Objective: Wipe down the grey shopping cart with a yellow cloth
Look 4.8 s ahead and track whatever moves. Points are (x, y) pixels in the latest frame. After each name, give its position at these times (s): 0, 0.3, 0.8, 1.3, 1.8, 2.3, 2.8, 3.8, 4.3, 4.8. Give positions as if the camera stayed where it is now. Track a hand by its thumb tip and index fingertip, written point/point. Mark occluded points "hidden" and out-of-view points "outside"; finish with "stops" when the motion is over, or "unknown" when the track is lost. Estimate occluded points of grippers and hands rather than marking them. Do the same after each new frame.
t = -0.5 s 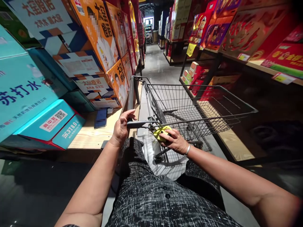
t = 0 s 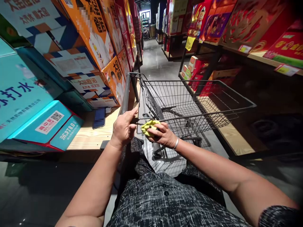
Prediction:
grey wire shopping cart: (180, 107) (178, 107) (174, 105) (172, 104) (166, 102) (164, 102) (164, 103) (167, 101) (167, 99) (170, 101)
yellow cloth with black scrubber: (151, 129) (161, 125) (163, 114) (169, 113) (193, 110) (153, 123) (163, 136) (177, 123) (182, 132) (189, 119)
left hand: (136, 126)/(139, 109) (138, 116)/(137, 112) (141, 119)/(143, 109) (144, 116)/(145, 118) (141, 115)/(141, 119) (141, 115)/(141, 118) (140, 116)/(141, 118) (143, 115)/(140, 116) (143, 115)/(140, 116) (148, 118)/(152, 114)
right hand: (150, 138)/(146, 138) (160, 133)/(155, 132) (167, 118)/(160, 114) (173, 119)/(167, 110) (193, 116)/(188, 107) (154, 130)/(148, 130) (166, 138)/(160, 136) (177, 126)/(172, 125) (183, 135)/(179, 134) (191, 122)/(186, 116)

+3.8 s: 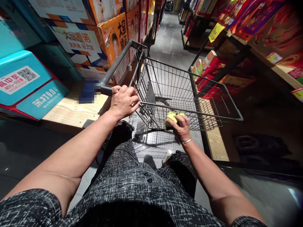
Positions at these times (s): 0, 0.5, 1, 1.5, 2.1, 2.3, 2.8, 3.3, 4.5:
grey wire shopping cart: (173, 93) (173, 91) (175, 93) (175, 92) (178, 94) (179, 90) (177, 84) (177, 83) (179, 83)
yellow cloth with black scrubber: (173, 119) (175, 128) (188, 119) (208, 113) (232, 121) (217, 118) (194, 105) (212, 115) (197, 110)
left hand: (140, 102)/(136, 102) (140, 102)/(136, 102) (145, 106)/(151, 104) (173, 116)/(173, 108) (182, 123)/(183, 112) (177, 114)/(180, 104) (178, 107)/(186, 97) (180, 105)/(184, 98) (177, 105)/(189, 97)
right hand: (172, 123)/(168, 120) (174, 132)/(171, 130) (188, 122)/(185, 115) (212, 117)/(207, 108) (235, 126)/(231, 117) (218, 125)/(219, 113) (199, 115)/(195, 101) (212, 123)/(215, 110) (192, 115)/(190, 110)

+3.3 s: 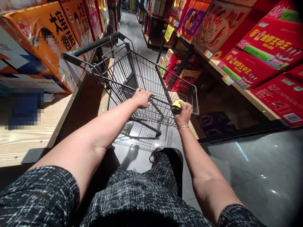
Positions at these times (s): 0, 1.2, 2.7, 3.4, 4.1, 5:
grey wire shopping cart: (141, 83) (144, 82) (151, 83) (151, 82) (155, 81) (154, 79)
yellow cloth with black scrubber: (177, 107) (165, 105) (170, 116) (170, 103) (166, 124) (170, 121)
left hand: (149, 103)/(152, 96) (147, 104)/(156, 94) (156, 105)/(161, 99) (156, 104)/(160, 99) (155, 97)/(155, 95) (155, 95)/(152, 94)
right hand: (178, 113)/(178, 102) (162, 110)/(159, 106) (170, 118)/(166, 115) (174, 109)/(170, 101) (166, 128)/(162, 124) (173, 124)/(168, 119)

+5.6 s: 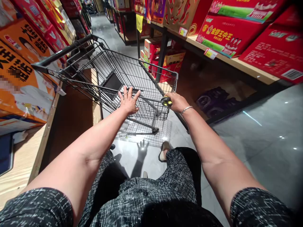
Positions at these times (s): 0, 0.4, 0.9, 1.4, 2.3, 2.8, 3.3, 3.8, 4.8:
grey wire shopping cart: (124, 83) (122, 86) (119, 91) (118, 92) (113, 94) stops
yellow cloth with black scrubber: (166, 102) (160, 113) (145, 127) (130, 143) (141, 123) (125, 138) (130, 134) (135, 141) (138, 141)
left hand: (140, 109)/(140, 91) (135, 111)/(134, 97) (133, 118)/(138, 116) (123, 122)/(125, 119) (119, 125)/(121, 124) (111, 123)/(113, 124) (108, 124)/(113, 121) (118, 125)/(120, 124) (117, 135)/(120, 119)
right hand: (168, 104)/(164, 99) (162, 115)/(157, 108) (144, 132)/(138, 131) (131, 147)/(124, 148) (146, 126)/(139, 118) (126, 144)/(120, 144) (130, 139)/(123, 138) (137, 144)/(132, 144) (137, 144)/(133, 144)

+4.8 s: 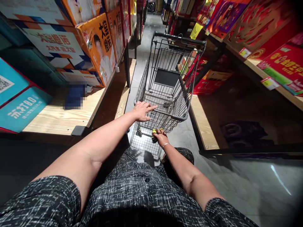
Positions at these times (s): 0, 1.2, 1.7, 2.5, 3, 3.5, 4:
yellow cloth with black scrubber: (157, 133) (174, 120) (157, 133) (153, 132) (160, 113) (175, 93) (164, 107)
left hand: (150, 118)/(157, 106) (149, 114)/(155, 107) (152, 116)/(158, 110) (150, 105)/(146, 108) (149, 109)/(154, 108) (152, 115)/(156, 110) (157, 108)/(155, 112)
right hand: (156, 135)/(151, 134) (173, 123)/(169, 118) (157, 135)/(152, 134) (153, 134)/(150, 132) (158, 118)/(154, 113) (176, 94)/(174, 90) (163, 112)/(163, 105)

